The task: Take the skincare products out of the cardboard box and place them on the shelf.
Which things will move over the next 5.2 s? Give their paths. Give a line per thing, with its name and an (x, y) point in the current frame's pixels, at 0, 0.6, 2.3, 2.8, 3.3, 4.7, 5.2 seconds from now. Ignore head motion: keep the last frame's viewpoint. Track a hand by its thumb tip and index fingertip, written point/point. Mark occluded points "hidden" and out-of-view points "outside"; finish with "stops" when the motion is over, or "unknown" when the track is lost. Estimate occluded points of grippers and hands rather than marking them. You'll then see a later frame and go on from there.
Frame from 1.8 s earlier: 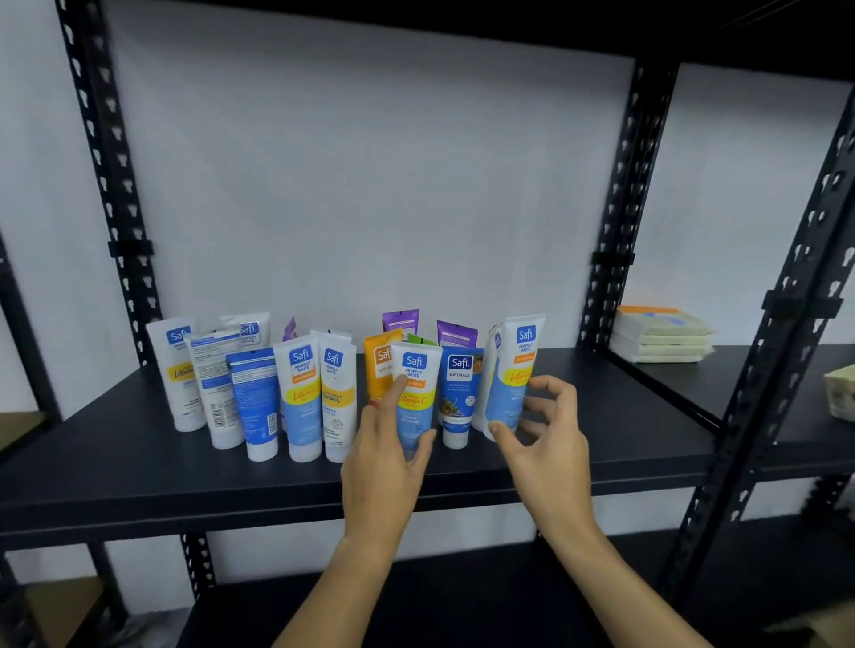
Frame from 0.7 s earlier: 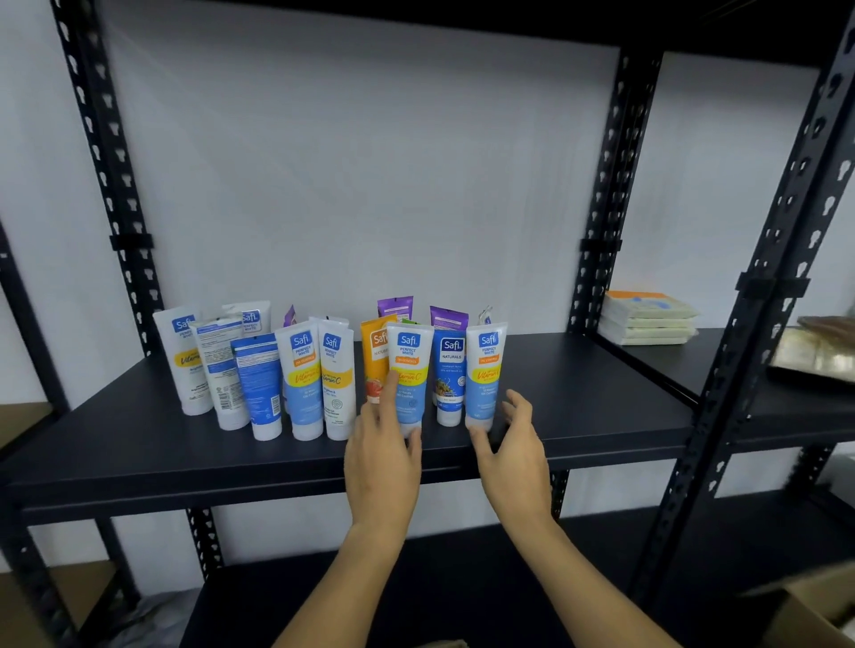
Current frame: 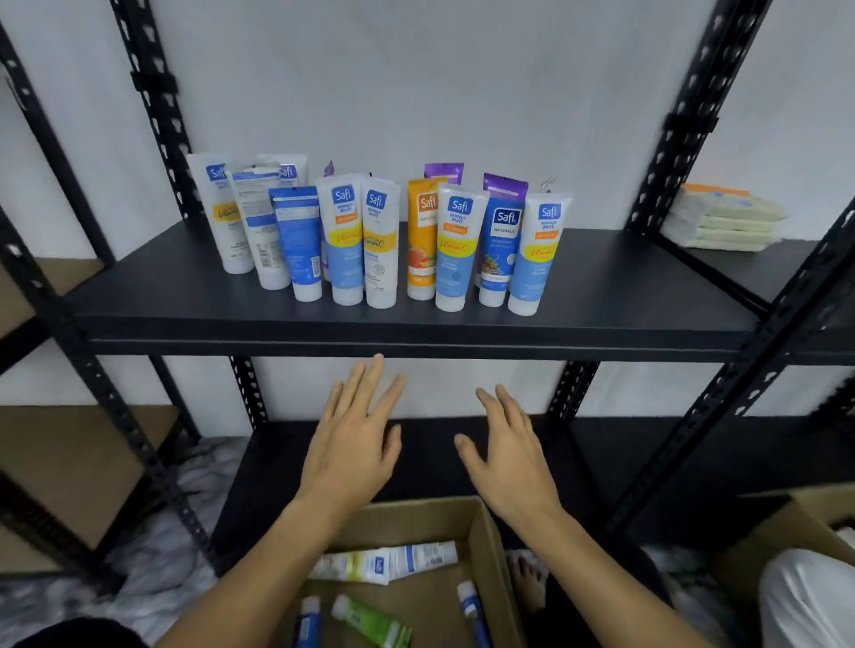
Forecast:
green tube: (373, 624) (373, 624) (362, 572) (368, 594) (360, 522) (607, 237) (582, 244)
dark blue Safi Naturals tube: (474, 615) (474, 615) hidden (417, 573) (425, 538) (693, 232) (635, 235)
left hand: (396, 425)/(400, 374) (343, 579)/(351, 550) (358, 608)/(355, 576) (355, 627)/(349, 597) (367, 552)/(350, 480) (608, 262)/(614, 177) (593, 273)/(591, 192)
right hand: (459, 431)/(480, 383) (411, 584)/(420, 547) unknown

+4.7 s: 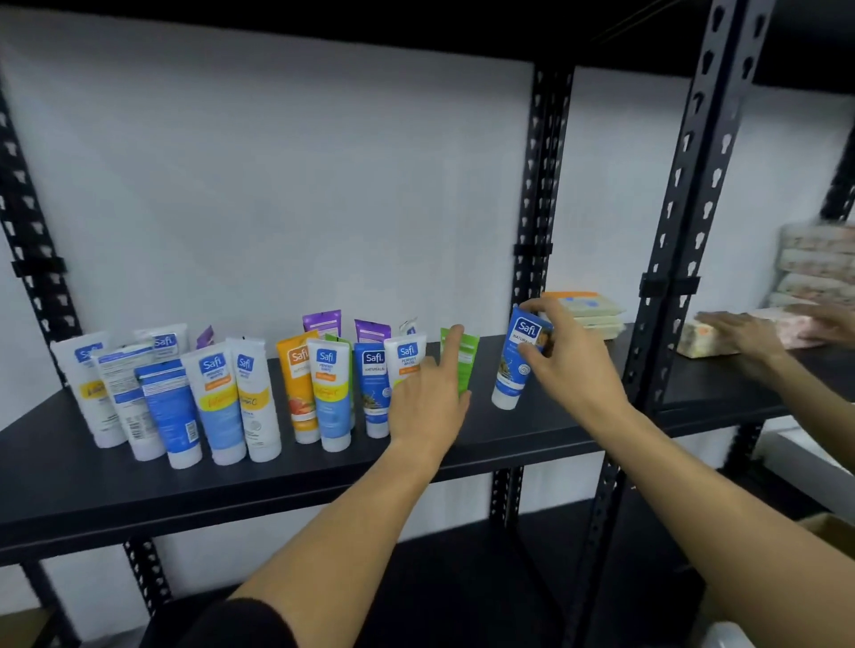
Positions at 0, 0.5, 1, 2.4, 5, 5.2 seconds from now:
green tube: (461, 363) (446, 369) (446, 382) stops
dark blue Safi Naturals tube: (517, 357) (482, 360) (466, 357) (461, 370) stops
left hand: (467, 384)/(451, 318) (460, 393)/(440, 329) (417, 449)/(412, 441) (286, 632)/(297, 573) unknown
right hand: (523, 345)/(524, 312) (481, 347)/(486, 317) (469, 348)/(461, 320) (348, 576)/(355, 519) outside outside

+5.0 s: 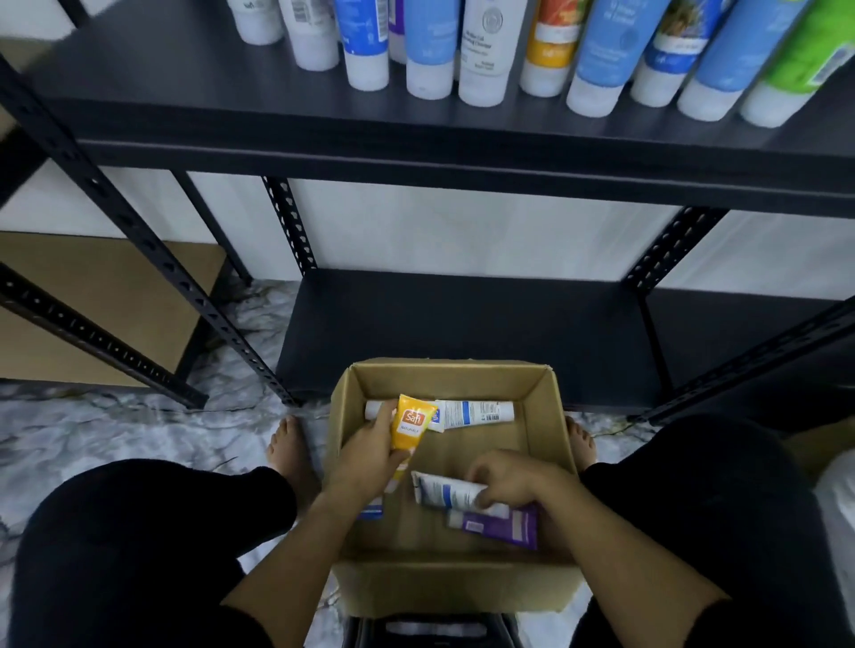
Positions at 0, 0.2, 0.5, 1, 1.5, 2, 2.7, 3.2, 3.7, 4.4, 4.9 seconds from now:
orange Safi tube: hidden (393, 415) (377, 366) outside outside outside outside outside stops
white tube with blue stripes: (457, 494) (466, 460) (473, 373) (394, 48) outside outside outside outside (278, 65) stops
right hand: (473, 504)/(465, 487) (489, 476)/(480, 458) (498, 412)/(490, 389) (388, 123)/(422, 38) outside (224, 21)/outside (235, 24)/outside (241, 63)/outside (318, 229)/(306, 149) (458, 468)/(459, 443) (479, 506)/(477, 489)

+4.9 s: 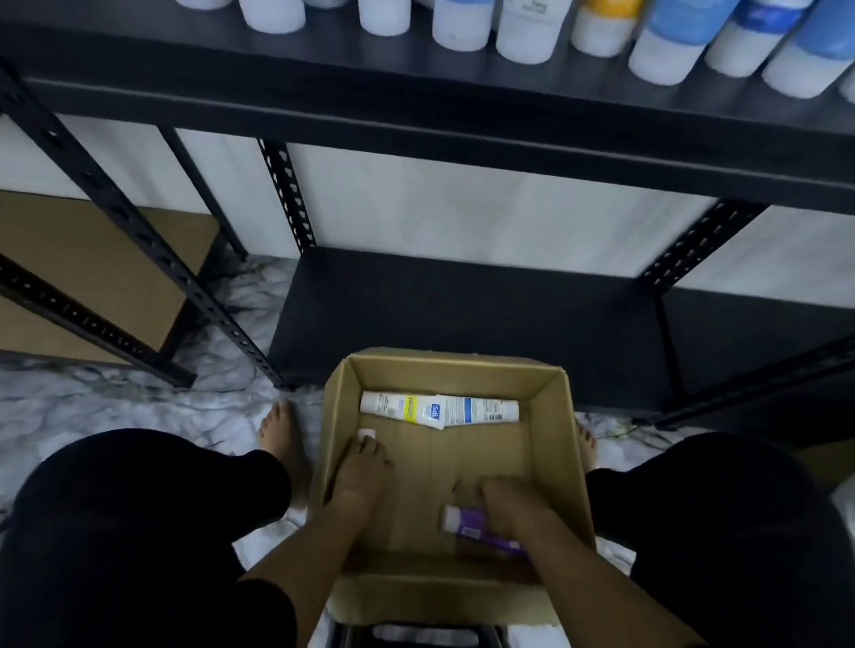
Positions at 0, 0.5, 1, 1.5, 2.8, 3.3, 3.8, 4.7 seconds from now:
blue tube with white cap: (366, 438) (366, 438) (387, 442) (412, 447) outside outside outside outside
purple Safi tube: (478, 526) (479, 524) (474, 507) (470, 491) outside outside outside outside

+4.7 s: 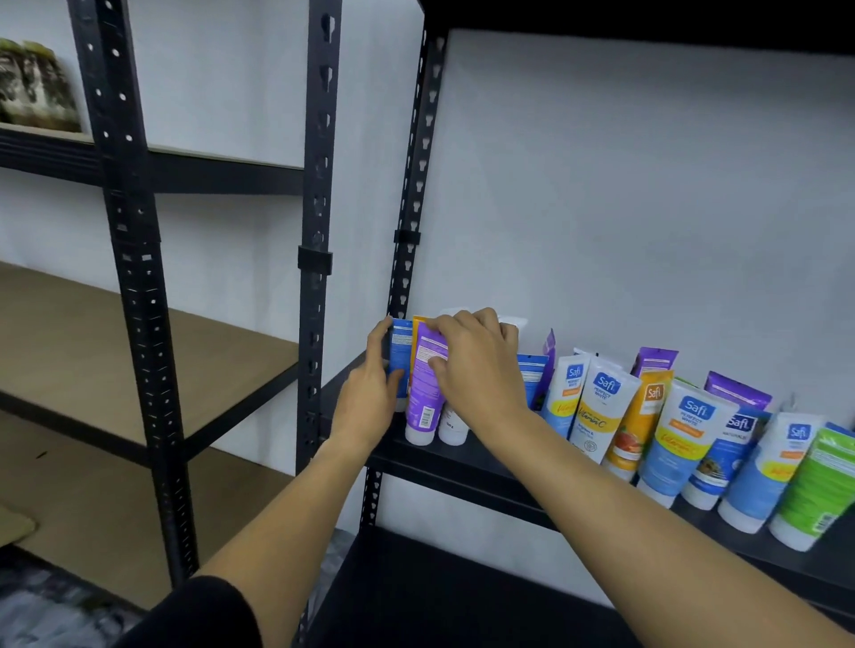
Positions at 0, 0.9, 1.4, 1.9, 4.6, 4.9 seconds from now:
left hand: (399, 369)/(389, 319) (398, 426)/(385, 403) (436, 621)/(431, 579) outside outside outside
right hand: (424, 354)/(432, 314) (462, 394)/(477, 340) outside/(534, 613) outside outside outside

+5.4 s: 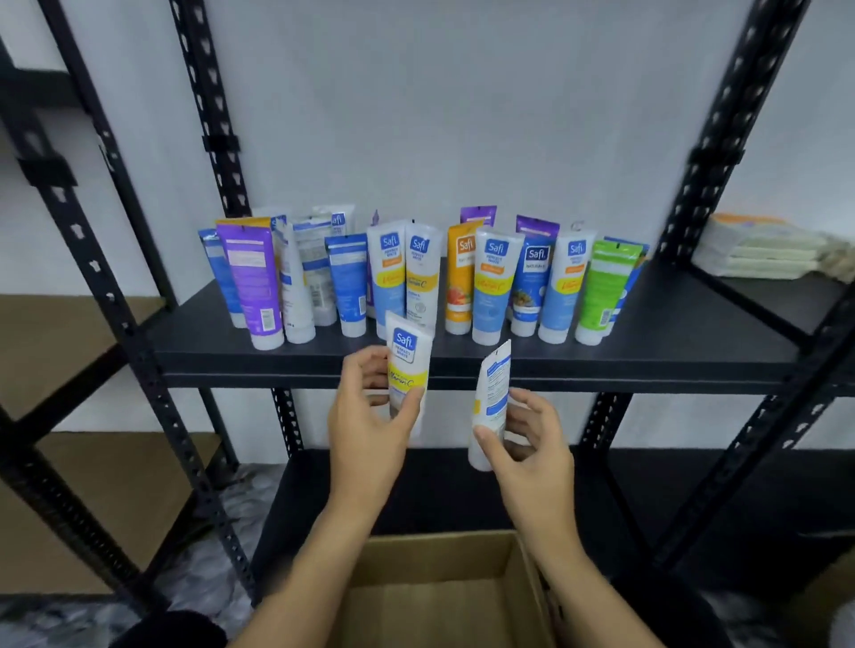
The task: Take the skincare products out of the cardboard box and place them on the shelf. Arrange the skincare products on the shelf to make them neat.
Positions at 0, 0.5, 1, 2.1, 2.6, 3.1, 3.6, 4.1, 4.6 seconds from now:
white and yellow Safi Vitamin C tube: (407, 371) (465, 272) (462, 276) stops
white tube with blue stripes: (490, 404) (558, 277) (539, 276) (525, 291) stops
purple Safi tube: (478, 215) (478, 215) (478, 215) (478, 215) (478, 215) (477, 214) (455, 225) (460, 223) (501, 186)
purple Safi tube: (537, 227) (537, 227) (537, 227) (537, 227) (537, 227) (537, 227) (539, 225) (536, 227) (595, 170)
left hand: (424, 391)/(393, 354) (481, 284)/(451, 248) (481, 289)/(448, 256) (463, 160)/(455, 137) (449, 167)/(477, 171) (467, 205)/(480, 202) (468, 201)/(464, 199) (463, 208)/(463, 203) (512, 148)/(505, 142)
right hand: (477, 431)/(506, 394) (539, 297)/(584, 261) (517, 295)/(561, 264) (560, 179)/(566, 149) (559, 181)/(531, 196) (557, 197)/(526, 209) (543, 212)/(520, 217) (536, 220)/(533, 217) (614, 129)/(608, 131)

